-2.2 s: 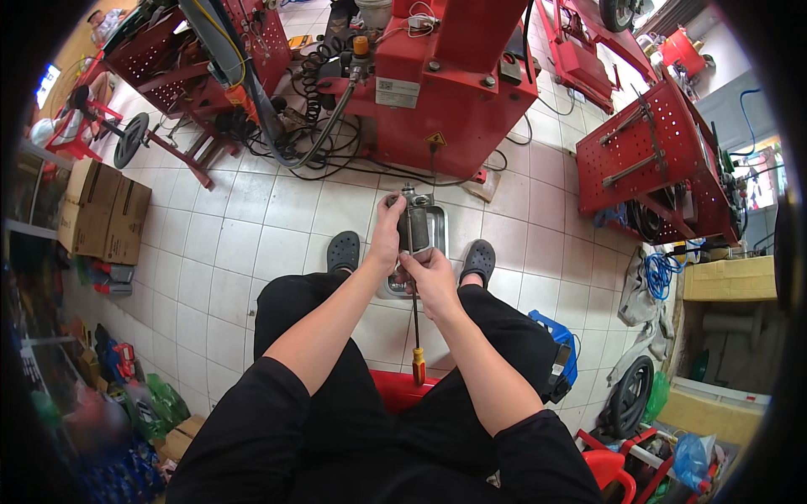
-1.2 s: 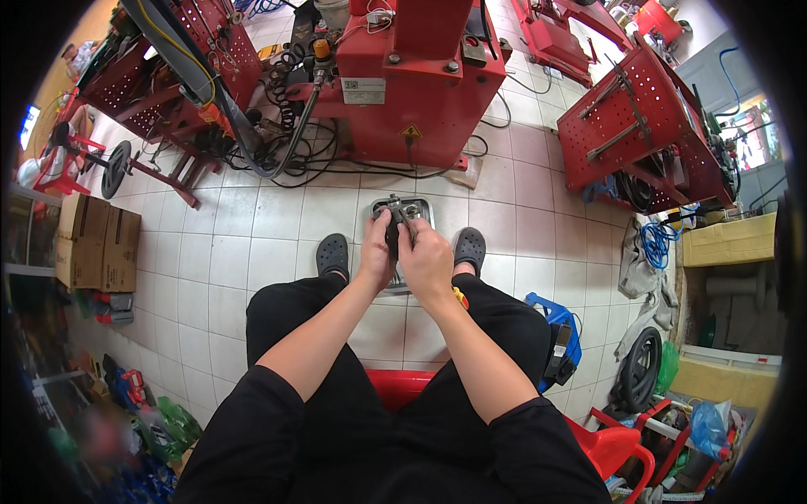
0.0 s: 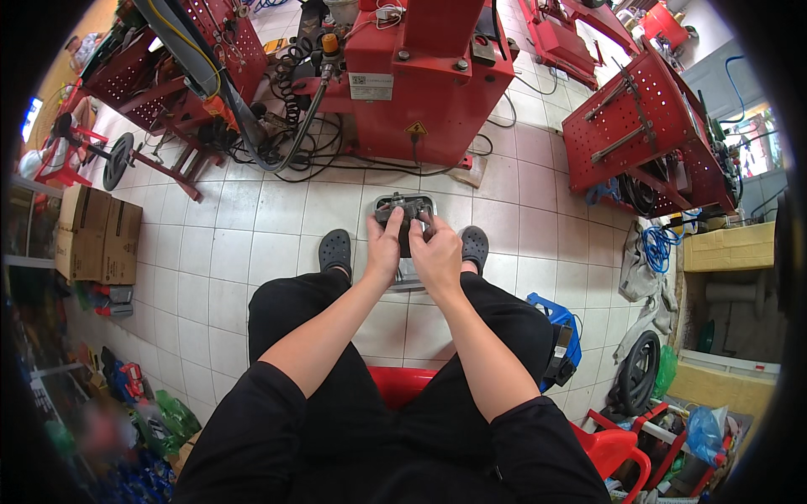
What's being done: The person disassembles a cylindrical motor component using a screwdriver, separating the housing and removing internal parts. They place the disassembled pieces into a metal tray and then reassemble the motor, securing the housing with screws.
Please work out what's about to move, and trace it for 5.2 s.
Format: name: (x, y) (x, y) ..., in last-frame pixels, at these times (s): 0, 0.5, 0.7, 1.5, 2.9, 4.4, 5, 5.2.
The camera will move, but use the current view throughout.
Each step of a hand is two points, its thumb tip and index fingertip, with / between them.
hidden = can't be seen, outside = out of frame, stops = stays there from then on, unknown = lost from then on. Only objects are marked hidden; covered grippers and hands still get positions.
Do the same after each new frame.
dark cylindrical motor housing: (405, 236) (405, 235) (404, 236) (406, 240) (387, 229) (391, 222) (410, 256) (403, 251)
round metal motor end cap: (405, 210) (405, 210) (405, 211) (406, 213) (378, 199) (387, 191) (424, 229) (426, 222)
long screwdriver with yellow-red handle: hidden hidden hidden (434, 289) (426, 308) (447, 265) (453, 273) (453, 252)
left hand: (395, 209)/(391, 207) (394, 209)/(390, 208) (394, 209)/(390, 208) (395, 210)/(392, 211) (351, 205)/(385, 201) (359, 192)/(397, 199) (398, 210)/(415, 212) (413, 219)/(408, 209)
right hand: (418, 222)/(421, 224) (414, 224)/(420, 221) (416, 223)/(421, 224) (415, 225)/(422, 229) (424, 253)/(426, 259) (433, 212)/(432, 229) (415, 240)/(423, 238) (419, 228)/(422, 236)

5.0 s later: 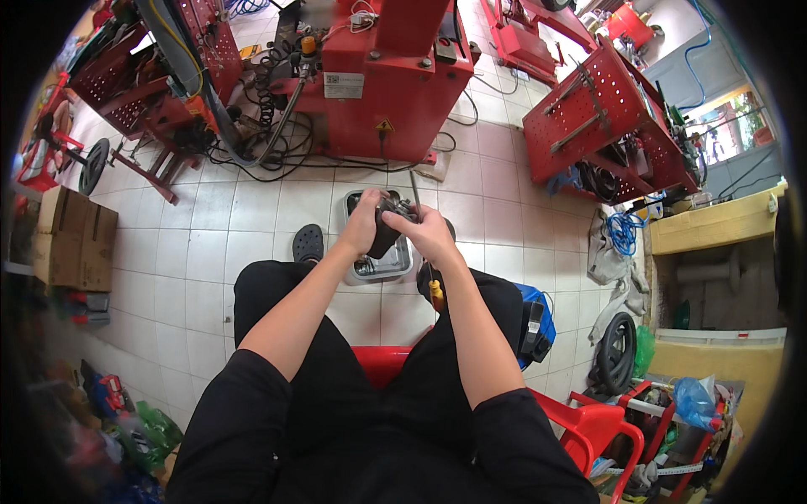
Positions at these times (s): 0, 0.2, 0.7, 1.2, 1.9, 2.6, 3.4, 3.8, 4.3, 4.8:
dark cylindrical motor housing: (383, 234) (377, 230) (385, 209) (378, 210) (389, 199) (382, 208) (354, 179) (370, 193) (382, 201) (366, 189)
round metal motor end cap: (396, 208) (397, 202) (408, 190) (410, 190) (419, 187) (412, 197) (469, 184) (466, 185) (445, 191) (452, 193)
long screwdriver with yellow-red handle: (425, 246) (423, 226) (432, 216) (429, 207) (441, 204) (445, 216) (462, 209) (454, 212) (445, 213) (443, 215)
left hand: (372, 191)/(386, 195) (385, 198)/(380, 194) (395, 221)/(387, 193) (376, 188)/(388, 204) (382, 191)/(392, 200) (373, 191)/(387, 207) (331, 166)/(356, 187) (346, 174)/(369, 198) (362, 180)/(377, 198) (341, 176)/(363, 199)
right hand: (389, 215)/(395, 217) (392, 204)/(394, 214) (404, 190)/(407, 204) (405, 190)/(411, 204) (417, 186)/(419, 196) (406, 198)/(422, 192) (490, 175)/(464, 168) (489, 175)/(450, 170) (467, 176)/(436, 170) (475, 177)/(432, 175)

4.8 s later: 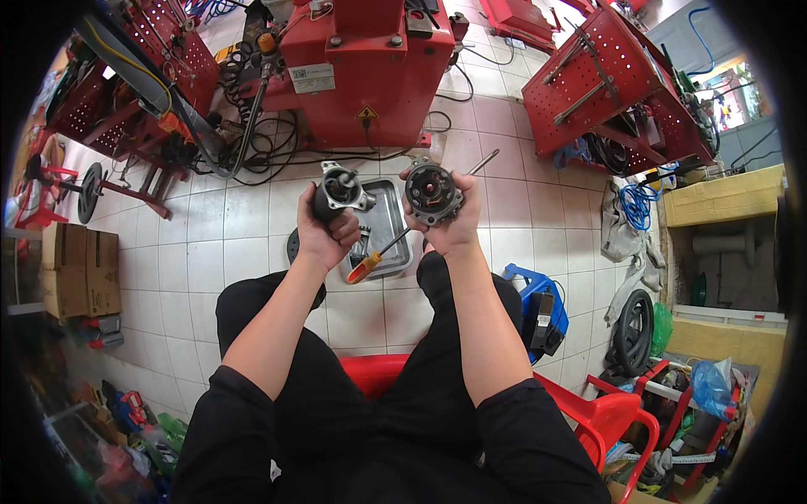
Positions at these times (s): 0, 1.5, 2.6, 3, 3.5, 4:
dark cylindrical motor housing: (337, 194) (369, 233) (387, 249) (391, 249) (386, 249) (396, 246)
round metal motor end cap: (431, 192) (470, 172) (472, 195) (472, 196) (462, 198) (464, 192)
long screwdriver with yellow-red handle: (422, 219) (463, 207) (457, 212) (458, 215) (455, 219) (451, 211)
left hand: (308, 184)/(335, 206) (377, 236)/(357, 240) (389, 251)/(378, 252) (393, 259)/(379, 254) (395, 257)/(377, 252) (402, 266)/(382, 246)
right hand: (458, 170)/(406, 173) (504, 167)/(476, 166) (504, 180)/(459, 175) (503, 179)/(458, 175) (492, 180)/(447, 177) (496, 177)/(452, 171)

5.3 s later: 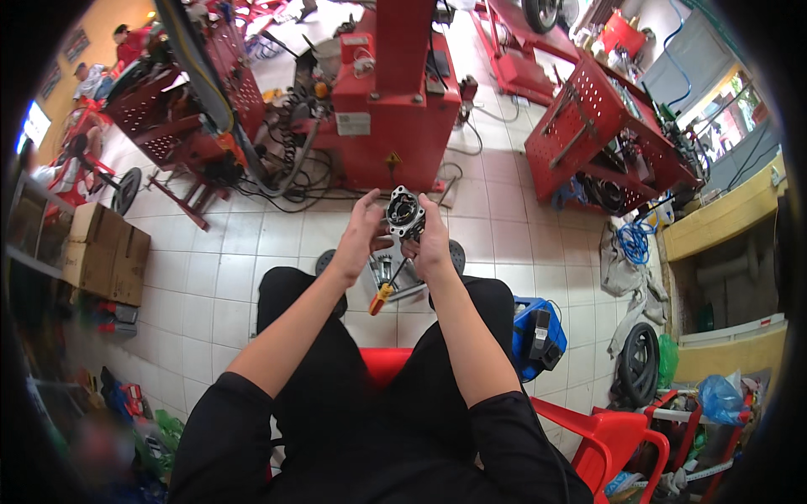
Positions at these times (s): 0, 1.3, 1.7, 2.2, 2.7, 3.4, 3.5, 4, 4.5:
round metal motor end cap: (405, 212) (230, 269) (220, 267) (212, 265) (209, 270) (192, 282) (190, 283) (207, 315) (227, 332)
long screwdriver with yellow-red handle: (407, 256) (383, 381) (387, 390) (389, 390) (390, 395) (389, 400) (392, 397) (405, 393) (411, 396)
left hand: (381, 209)/(384, 196) (216, 276)/(212, 245) (212, 282)/(199, 234) (204, 281)/(189, 231) (202, 280)/(192, 244) (198, 305)/(166, 237) (197, 309)/(165, 239) (222, 338)/(171, 262) (245, 355)/(184, 276)
right hand: (424, 196)/(403, 208) (402, 407)/(387, 397) (414, 418)/(398, 408) (411, 425)/(407, 403) (415, 420)/(398, 411) (417, 429)/(414, 408) (418, 427)/(419, 406) (418, 414)/(417, 409) (414, 413)/(418, 406)

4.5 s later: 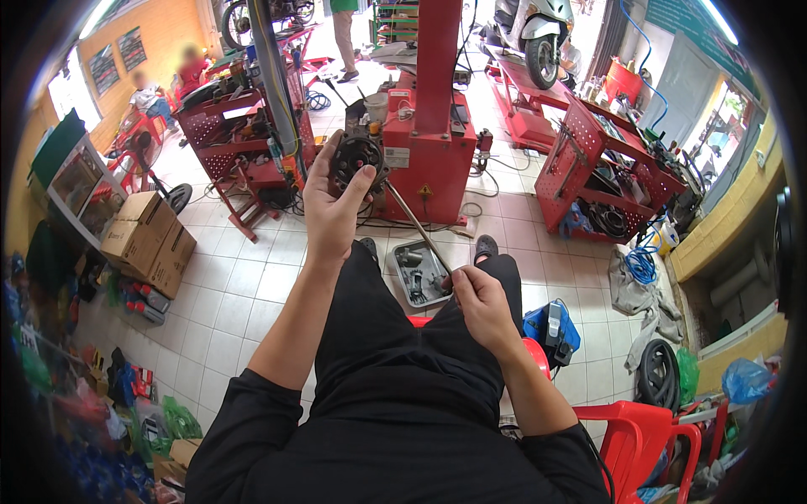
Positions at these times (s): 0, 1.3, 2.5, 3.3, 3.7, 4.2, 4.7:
round metal motor end cap: (358, 164) (379, 188) (399, 183) (388, 168) (376, 158) (374, 175) (380, 190)
long screwdriver with yellow-red handle: (448, 268) (445, 292) (445, 284) (441, 279) (440, 270) (451, 270) (466, 274)
left hand: (368, 169)/(344, 136) (370, 190)/(386, 180) (373, 186)/(405, 170) (358, 173)/(394, 153) (342, 167)/(381, 145) (344, 181)/(381, 160) (352, 194)/(391, 180)
right hand: (450, 281)/(452, 286) (439, 278)/(431, 292) (441, 275)/(437, 284) (434, 263)/(423, 275) (432, 264)/(435, 272) (443, 270)/(449, 275) (456, 268)/(462, 272)

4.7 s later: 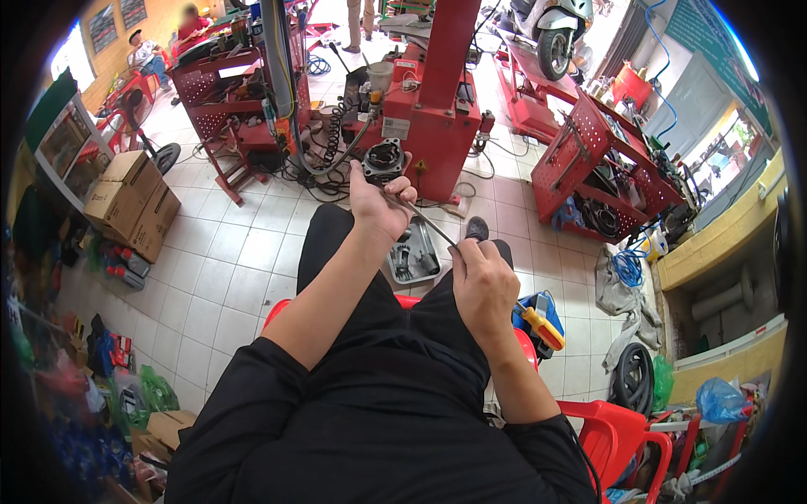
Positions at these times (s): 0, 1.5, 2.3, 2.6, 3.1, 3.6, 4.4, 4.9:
round metal motor end cap: (383, 161) (385, 172) (377, 169) (397, 166) (398, 174) (394, 167) (388, 167) (419, 176)
long screwdriver with yellow-red handle: (469, 261) (467, 268) (479, 270) (474, 268) (464, 267) (468, 262) (487, 265) (483, 270)
left hand: (352, 163)/(396, 151) (356, 173)/(400, 166) (351, 169)/(391, 163) (368, 158)/(414, 162) (376, 172)/(414, 166) (373, 172)/(404, 152) (363, 171)/(401, 151) (398, 174)/(425, 163)
right hand: (459, 253)/(466, 259) (454, 260)/(462, 262) (466, 261)/(474, 261) (463, 258)/(469, 261) (457, 262)/(455, 262) (463, 256)/(461, 255) (479, 255)/(480, 257) (472, 259)/(475, 259)

